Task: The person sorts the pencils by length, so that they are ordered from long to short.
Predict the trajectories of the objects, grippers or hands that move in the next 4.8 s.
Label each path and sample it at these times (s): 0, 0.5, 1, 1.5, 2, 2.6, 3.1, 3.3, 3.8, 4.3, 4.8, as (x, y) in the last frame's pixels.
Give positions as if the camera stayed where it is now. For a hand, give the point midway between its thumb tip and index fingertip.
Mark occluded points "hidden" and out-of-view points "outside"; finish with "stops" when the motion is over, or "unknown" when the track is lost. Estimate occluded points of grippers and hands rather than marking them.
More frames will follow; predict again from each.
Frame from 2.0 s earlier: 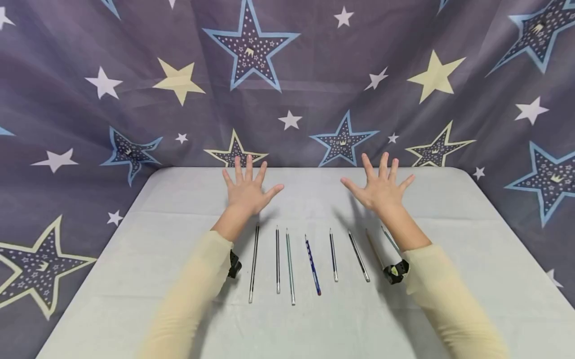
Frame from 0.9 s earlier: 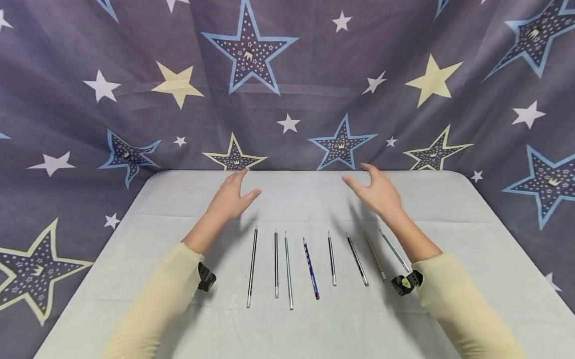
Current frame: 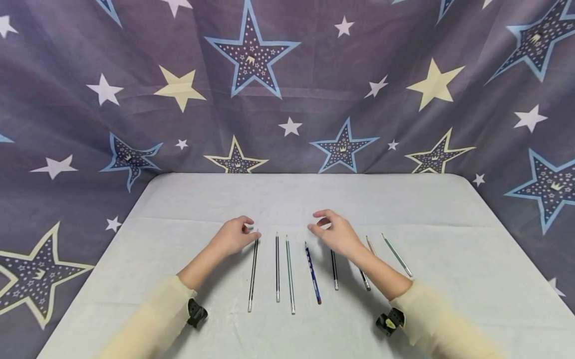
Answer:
black striped pencil: (253, 270) (253, 271) (253, 271) (253, 271) (253, 271) (251, 269) (254, 263) (258, 259) (272, 253) (279, 248) (282, 240)
long teal pencil: (290, 274) (290, 274) (290, 274) (291, 275) (292, 274) (294, 273) (297, 267) (301, 261) (310, 249) (315, 243) (312, 243)
left hand: (251, 227) (256, 237) (256, 238) (256, 238) (255, 238) (253, 238) (256, 231) (258, 225) (271, 218) (279, 215) (278, 208)
right hand: (305, 220) (284, 242) (280, 245) (279, 245) (278, 248) (282, 248) (284, 241) (288, 236) (298, 222) stops

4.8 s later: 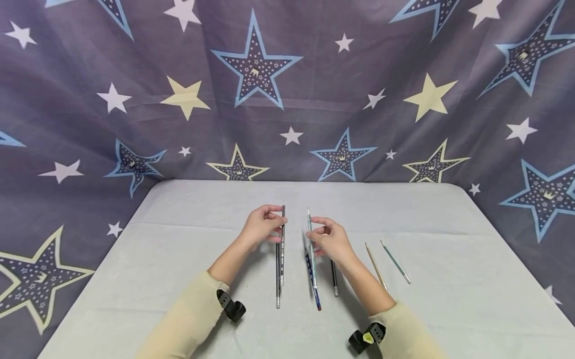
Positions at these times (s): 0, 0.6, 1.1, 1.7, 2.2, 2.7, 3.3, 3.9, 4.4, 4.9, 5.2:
black striped pencil: (283, 245) (282, 236) (277, 225) (260, 210) (251, 218) (251, 223) stops
long teal pencil: (313, 248) (313, 247) (313, 247) (313, 248) (314, 248) (316, 249) (316, 248) (320, 241) (318, 234) (305, 223) (298, 221)
left hand: (279, 214) (278, 206) (273, 196) (258, 184) (251, 193) (249, 199) (249, 204) (249, 206) stops
right hand: (302, 226) (303, 225) (303, 225) (304, 225) (305, 225) (306, 226) (307, 226) (311, 220) (309, 212) (297, 201) (290, 198)

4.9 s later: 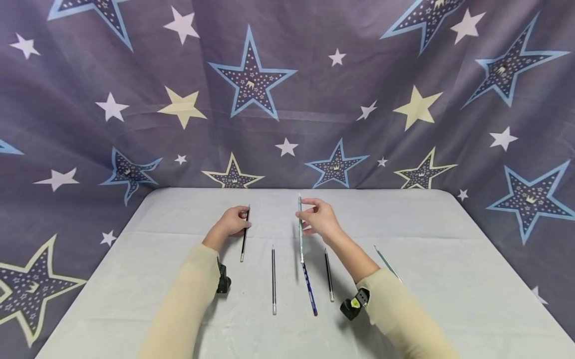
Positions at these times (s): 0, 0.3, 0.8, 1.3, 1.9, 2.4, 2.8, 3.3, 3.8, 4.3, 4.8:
long teal pencil: (301, 228) (293, 226) (279, 227) (271, 228) (265, 231) (260, 232) (260, 234) stops
right hand: (293, 207) (285, 204) (272, 206) (266, 207) (260, 209) (256, 212) (257, 214) (252, 216) stops

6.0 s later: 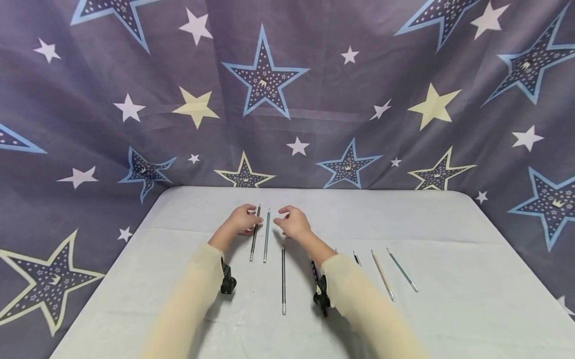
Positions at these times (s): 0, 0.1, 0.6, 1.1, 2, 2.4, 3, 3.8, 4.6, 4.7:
left hand: (253, 213) (254, 213) (263, 214) (266, 220) (274, 236) (278, 248) (280, 255) (282, 257) (278, 255) (278, 255)
right hand: (271, 215) (273, 216) (283, 219) (296, 223) (304, 248) (305, 259) (306, 264) stops

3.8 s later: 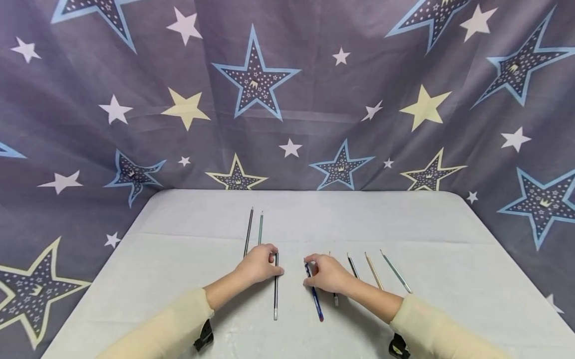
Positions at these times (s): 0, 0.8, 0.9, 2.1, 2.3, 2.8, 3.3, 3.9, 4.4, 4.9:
navy striped pencil: (276, 284) (271, 284) (271, 284) (278, 266) (281, 265) (282, 263) (280, 262) (278, 258) (275, 250) (273, 247)
blue patterned pencil: (314, 289) (315, 287) (315, 286) (317, 261) (314, 260) stops
left hand: (275, 261) (271, 259) (271, 259) (275, 242) (278, 240) (279, 238) (278, 237) (275, 233) (272, 227) (269, 224)
right hand: (298, 270) (299, 270) (299, 270) (304, 245) stops

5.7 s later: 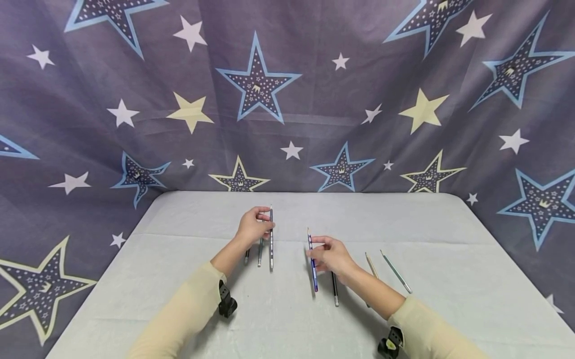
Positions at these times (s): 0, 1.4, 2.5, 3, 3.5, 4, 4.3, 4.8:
blue patterned pencil: (313, 259) (313, 261) (313, 260) (313, 253) (310, 248) (305, 242) (302, 239) (297, 239)
left hand: (267, 217) (271, 221) (274, 226) stops
right hand: (302, 245) (303, 247) (303, 246) (303, 240) (300, 235) (296, 229) (293, 227) (289, 227)

